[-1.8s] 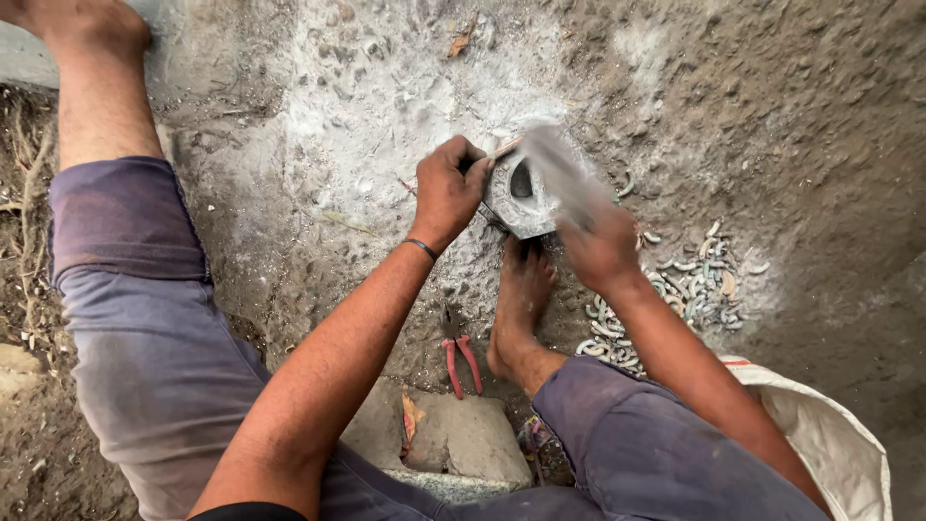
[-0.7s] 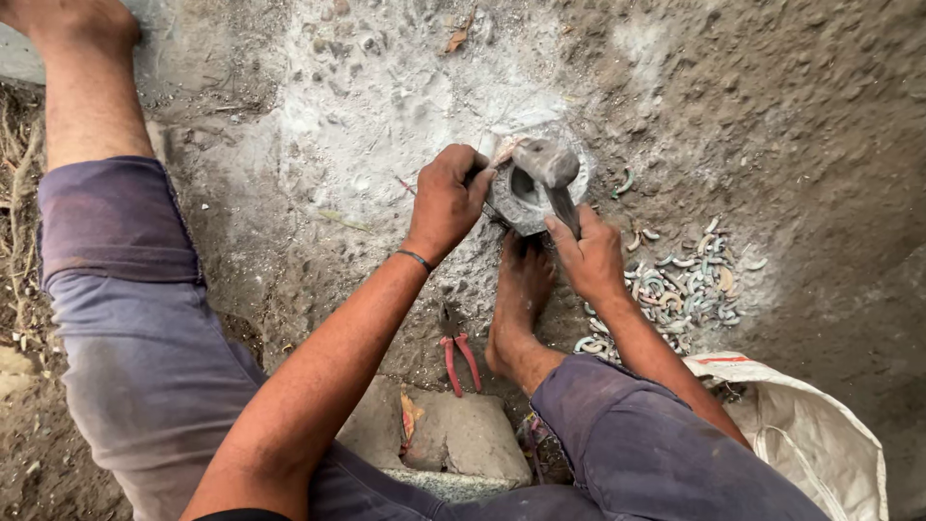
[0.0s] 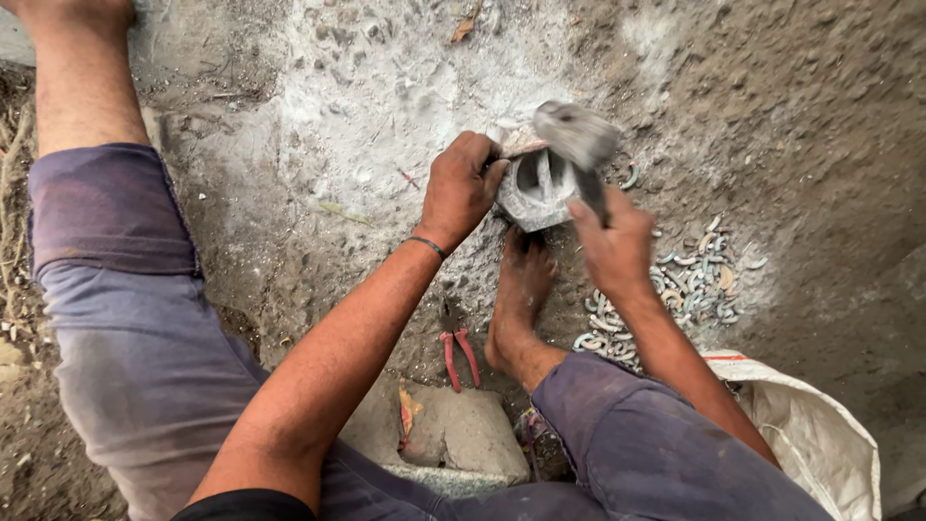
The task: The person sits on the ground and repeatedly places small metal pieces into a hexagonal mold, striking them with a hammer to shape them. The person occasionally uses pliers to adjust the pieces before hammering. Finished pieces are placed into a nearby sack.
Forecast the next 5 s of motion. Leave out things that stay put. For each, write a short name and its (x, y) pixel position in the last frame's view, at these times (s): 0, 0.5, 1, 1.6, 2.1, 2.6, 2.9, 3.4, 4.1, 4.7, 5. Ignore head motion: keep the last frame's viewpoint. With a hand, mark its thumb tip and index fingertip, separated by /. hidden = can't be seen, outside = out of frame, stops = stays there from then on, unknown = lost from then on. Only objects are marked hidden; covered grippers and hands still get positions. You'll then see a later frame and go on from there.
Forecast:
steel-handled hammer: (582, 151) (586, 155) (570, 183) (492, 265) (537, 256) (537, 256) (537, 256) (537, 256) (537, 256) (501, 258) (665, 230)
small copper tube piece: (521, 149) (520, 151) (507, 157) (506, 144) (605, 118) (583, 110) (576, 126) (564, 149) (521, 163) (510, 148) (516, 149)
left hand: (504, 164)/(491, 158) (502, 164)/(493, 162) (498, 165)/(488, 167) (487, 168)/(494, 180) (526, 204)/(526, 207) (463, 208)/(455, 200) (468, 215)/(458, 205) (489, 216)/(480, 201) (501, 158)/(506, 157) (496, 155)/(487, 152) (499, 157)/(492, 156)
right hand: (577, 206)/(581, 211) (575, 204)/(580, 222) (558, 223)/(573, 228) (525, 266)/(530, 261) (596, 148)/(611, 120) (587, 131)/(599, 132) (569, 151)/(582, 149) (581, 145)/(585, 148) (584, 191)/(588, 193) (519, 280)/(536, 267) (592, 259)/(584, 240)

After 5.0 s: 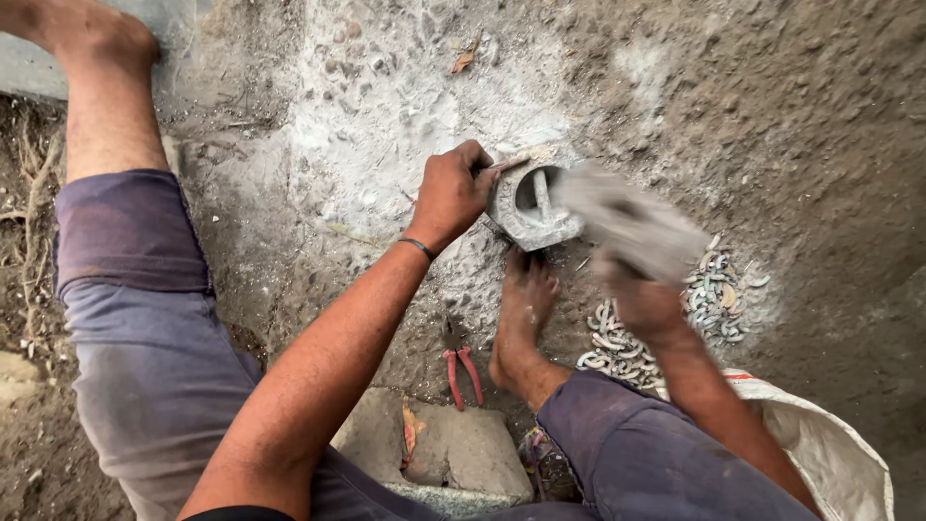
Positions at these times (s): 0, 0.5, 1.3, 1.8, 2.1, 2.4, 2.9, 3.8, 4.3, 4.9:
steel-handled hammer: (634, 232) (600, 159) (634, 202) (644, 195) (548, 182) (647, 182) (619, 189) (510, 266) stops
small copper tube piece: (509, 164) (504, 167) (517, 162) (513, 160) (504, 167) (513, 159) (514, 157) (507, 165) (533, 199) (568, 142)
left hand: (493, 171)/(486, 170) (494, 170)/(482, 168) (497, 174)/(486, 171) (503, 171)/(487, 174) (502, 176)/(485, 179) (497, 178)/(480, 180) (487, 182)/(479, 184) (493, 183)/(479, 185) (517, 207)/(505, 193) (426, 222)/(414, 192)
right hand: (581, 267)/(575, 249) (579, 204)/(576, 222) (594, 217)/(588, 188) (594, 213)/(592, 210) (544, 208)/(564, 215) (607, 221)/(599, 211) (593, 226)/(593, 220) (515, 300)/(526, 307) (564, 192)/(566, 184) (580, 149)/(587, 153)

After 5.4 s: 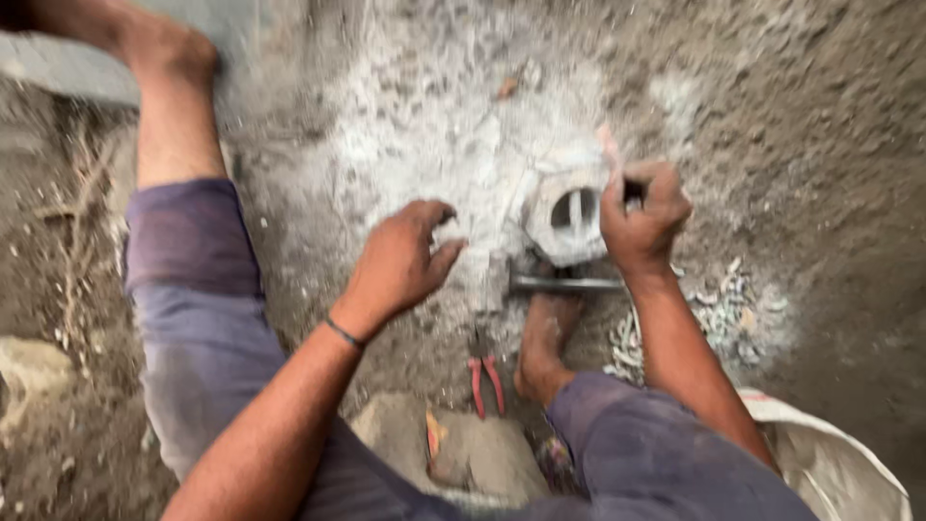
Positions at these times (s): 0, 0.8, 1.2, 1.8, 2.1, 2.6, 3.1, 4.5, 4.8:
steel-handled hammer: (527, 284) (527, 284) (527, 284) (527, 284) (527, 284) (527, 284) (527, 284) (663, 208) (585, 198)
small copper tube piece: (609, 149) (590, 177) (562, 212) (520, 229) (525, 231) (530, 221) (535, 212) (536, 188) (535, 192)
left hand: (458, 245)/(447, 218) (483, 255)/(476, 223) (523, 245)/(526, 214) (512, 235)/(515, 223) (514, 237)/(514, 226) (486, 226)/(476, 208) (531, 224)/(544, 218) (518, 198)/(508, 203) (515, 198)/(509, 204)
right hand: (602, 177)/(613, 174) (605, 178)/(613, 180) (586, 221)/(584, 216) (535, 246)/(531, 238) (535, 236)/(538, 213) (583, 180)/(596, 183) (562, 247)/(574, 244) (648, 248)/(637, 239) (593, 231)/(603, 259)

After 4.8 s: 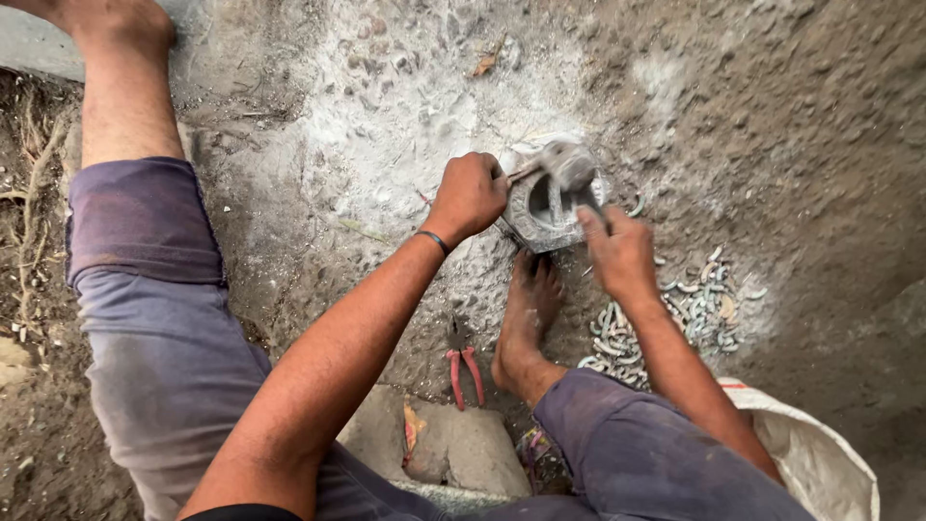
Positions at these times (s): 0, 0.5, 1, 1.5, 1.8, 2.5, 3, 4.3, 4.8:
steel-handled hammer: (574, 177) (583, 170) (569, 165) (594, 160) (562, 193) (560, 195) (581, 194) (473, 293) (473, 293)
left hand: (501, 177)/(495, 184) (505, 179)/(496, 182) (503, 183)/(496, 184) (506, 179)/(498, 177) (507, 187)/(499, 183) (512, 192)/(500, 187) (509, 182)/(498, 178) (530, 236)/(543, 218) (462, 221)/(454, 220)
right hand: (581, 211)/(590, 239) (585, 203)/(589, 233) (580, 200)/(581, 216) (601, 202)/(594, 234) (579, 229)/(583, 231) (565, 228)/(578, 243) (581, 230)/(584, 255) (556, 219)/(551, 205) (585, 158)/(598, 142)

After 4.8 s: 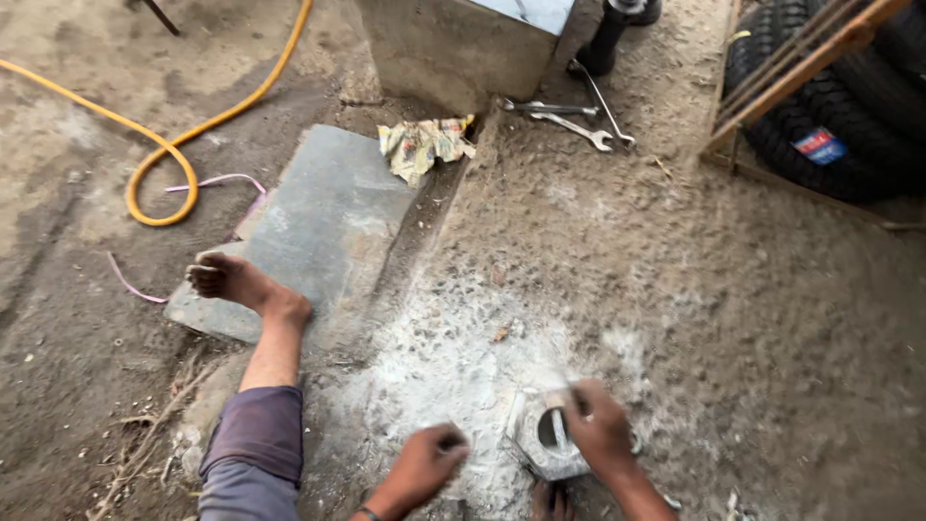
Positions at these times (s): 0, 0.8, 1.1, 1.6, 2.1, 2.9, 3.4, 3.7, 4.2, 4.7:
small copper tube piece: hidden hidden hidden (509, 432) (530, 406) (560, 369) (541, 394) (554, 403) (576, 379) (569, 375)
left hand: (470, 449)/(464, 448) (463, 436)/(454, 429) (465, 442)/(457, 431) (512, 441)/(516, 418) (496, 431)/(489, 395) (478, 432)/(473, 418) (469, 424)/(462, 412) (481, 441)/(474, 428) (485, 458)/(479, 442) (480, 452)/(475, 444)
right hand: (564, 399)/(572, 387) (564, 405)/(570, 399) (566, 403)/(571, 399) (519, 444)/(518, 433) (528, 419)/(529, 415) (559, 400)/(564, 400) (557, 409)/(562, 411) (559, 406)/(563, 409) (564, 407)/(571, 406) (567, 402)/(566, 409)

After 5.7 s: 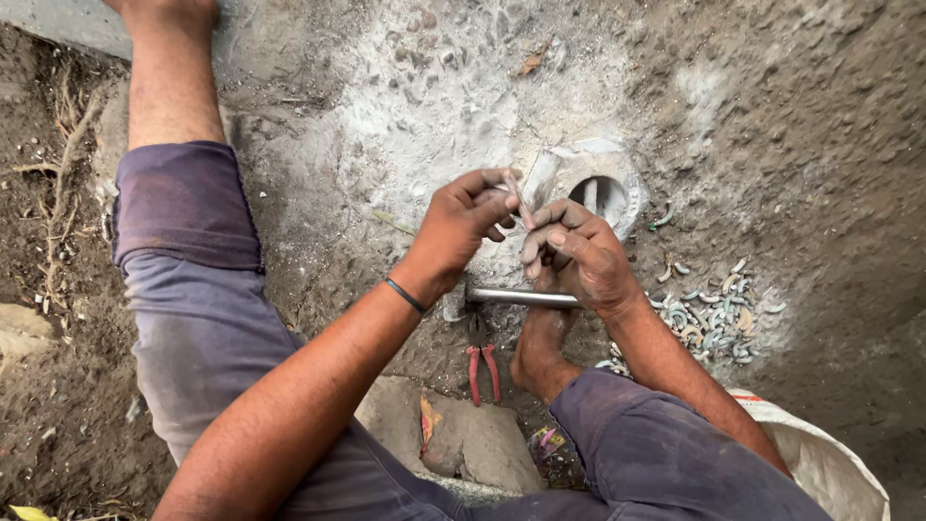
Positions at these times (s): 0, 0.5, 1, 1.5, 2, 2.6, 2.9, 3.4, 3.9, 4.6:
steel-handled hammer: (485, 294) (485, 294) (492, 293) (675, 254) (663, 229) (607, 201) (641, 207) (603, 193) (602, 195) (539, 281)
small copper tube piece: (519, 203) (517, 205) (538, 195) (557, 176) (556, 176) (549, 181) (556, 174) (551, 174) (549, 178) (555, 171)
left hand: (516, 202)/(522, 177) (505, 194)/(510, 181) (514, 190)/(513, 185) (535, 186)/(528, 188) (537, 188)/(527, 189) (529, 187)/(523, 188) (523, 187)/(521, 185) (543, 188)/(539, 177) (543, 190)/(539, 181) (537, 194)/(534, 190)
right hand: (556, 233)/(539, 222) (519, 270)/(517, 257) (516, 305)/(517, 290) (629, 266)/(616, 269) (628, 252)/(615, 267) (601, 230)/(600, 255) (621, 243)/(611, 260) (586, 225)/(585, 252) (594, 227)/(595, 254) (537, 306)/(559, 299)

